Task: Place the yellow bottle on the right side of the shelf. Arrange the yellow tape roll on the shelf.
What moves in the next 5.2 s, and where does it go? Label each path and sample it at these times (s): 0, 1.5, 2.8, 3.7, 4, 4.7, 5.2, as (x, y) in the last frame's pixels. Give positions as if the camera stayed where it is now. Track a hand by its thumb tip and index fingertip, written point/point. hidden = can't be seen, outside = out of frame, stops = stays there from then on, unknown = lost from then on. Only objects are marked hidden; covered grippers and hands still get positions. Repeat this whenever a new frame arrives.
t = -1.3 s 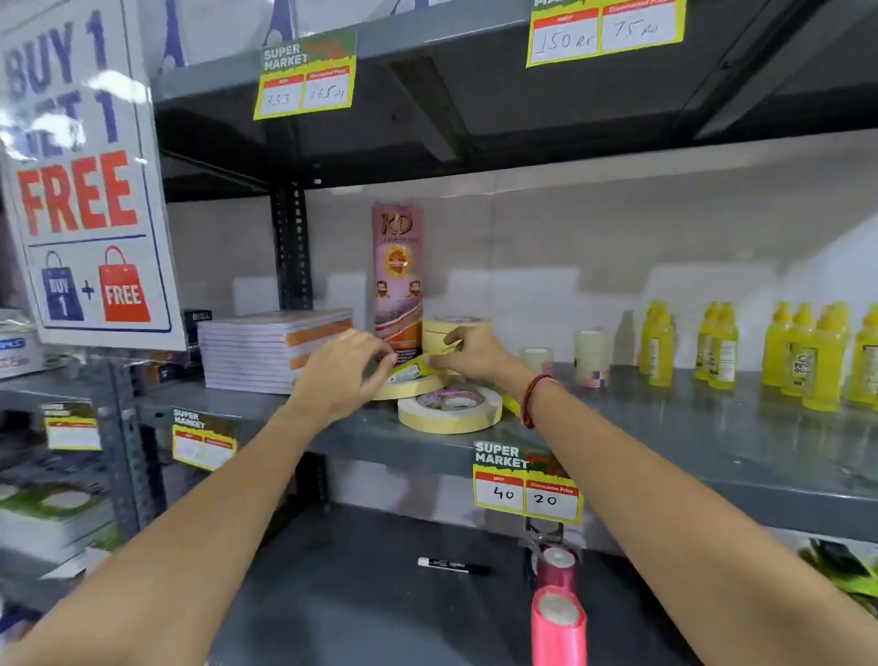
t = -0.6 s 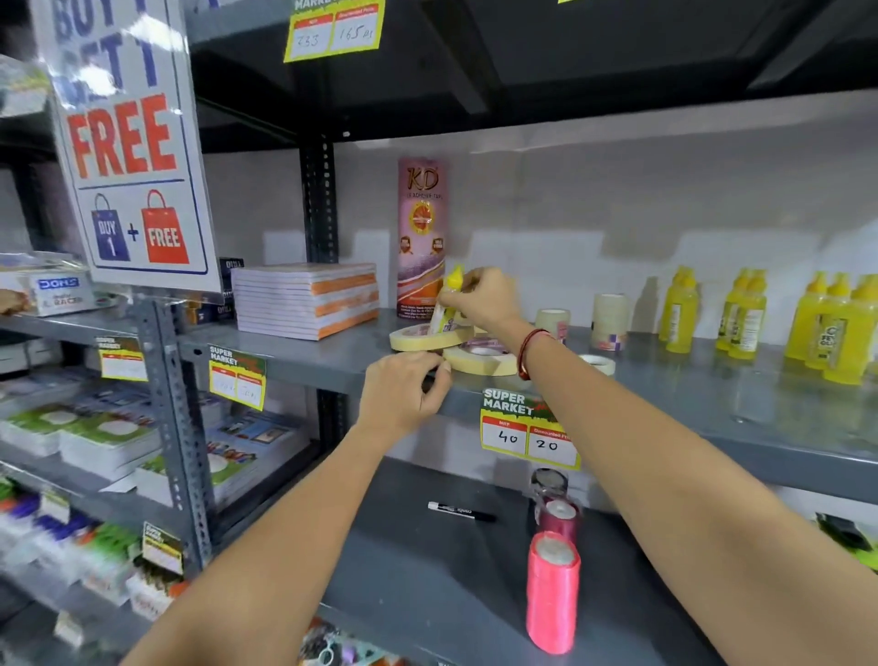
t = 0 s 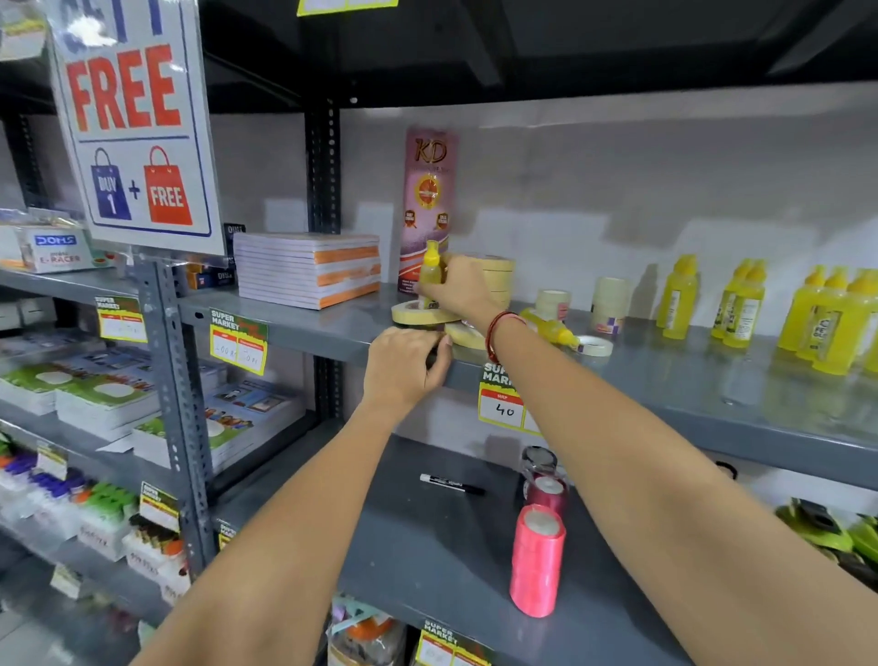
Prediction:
yellow glue bottle: (431, 276) (748, 306) (735, 310) stops
yellow glue bottle: (551, 331) (551, 331) (547, 331) (680, 292) (692, 305) stops
left hand: (441, 331)/(427, 362) (451, 334)/(441, 359) (470, 345)/(469, 356) (470, 345)/(467, 357) (471, 345)/(467, 356) (463, 347)/(460, 352) (457, 344)/(447, 342)
right hand: (418, 286)/(429, 281) (764, 345)/(771, 337) (545, 314)/(533, 316) (674, 303)/(699, 303) (678, 325)/(715, 314) (527, 312)/(530, 302) (500, 325)/(498, 325)

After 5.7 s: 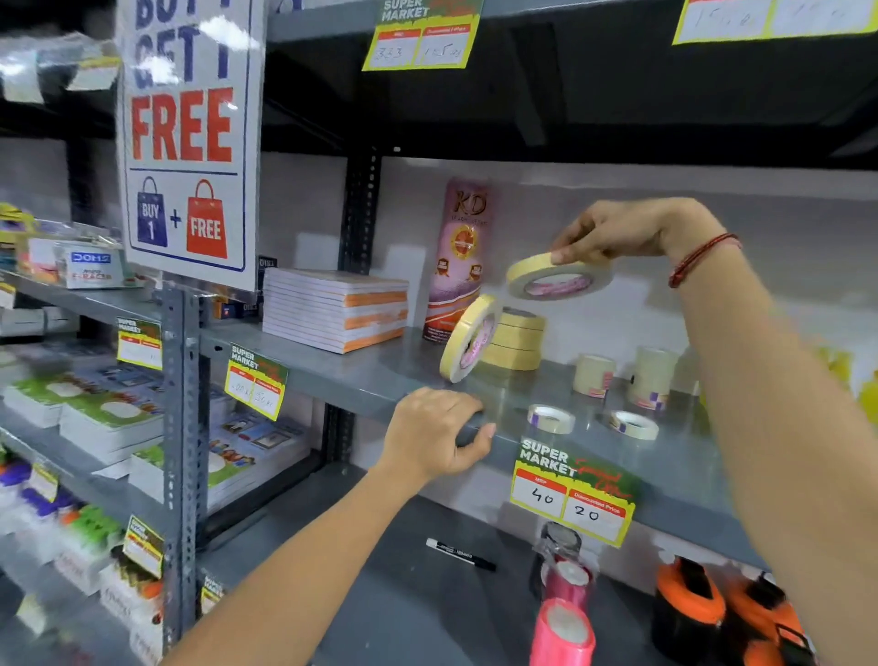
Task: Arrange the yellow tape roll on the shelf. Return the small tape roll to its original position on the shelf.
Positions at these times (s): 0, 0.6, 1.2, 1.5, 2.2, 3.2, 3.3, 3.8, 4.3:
yellow masking tape roll: (556, 277) (506, 312) (501, 311) (512, 310) stops
yellow masking tape roll: (469, 338) (469, 338) (469, 338) (469, 338) (493, 253) (502, 298) (504, 298) (517, 298) (517, 298)
small white tape roll: (550, 419) (550, 419) (550, 419) (550, 419) (550, 419) (550, 419) (550, 419) (550, 417) (598, 353)
right hand: (555, 262)/(548, 267) (498, 305)/(504, 299) (495, 318)/(506, 304) (472, 347)/(483, 345) (502, 278)/(511, 280) (490, 301)/(506, 289) (492, 295)/(507, 274) (537, 430)/(529, 415) (581, 354)/(601, 347)

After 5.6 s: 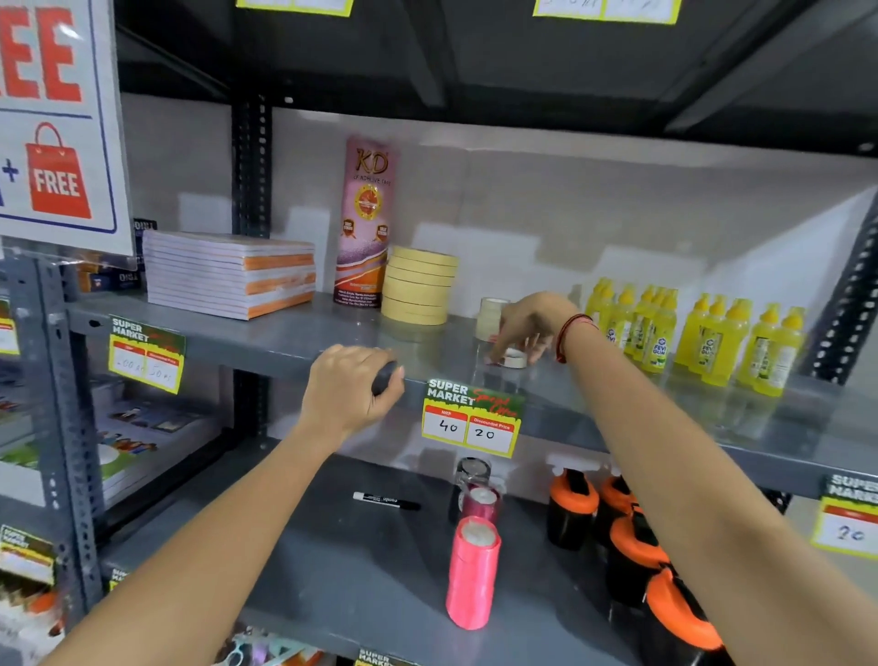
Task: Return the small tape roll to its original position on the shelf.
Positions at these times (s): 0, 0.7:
small white tape roll: (512, 357) (496, 299)
right hand: (489, 364)/(510, 358) (476, 296)/(498, 290)

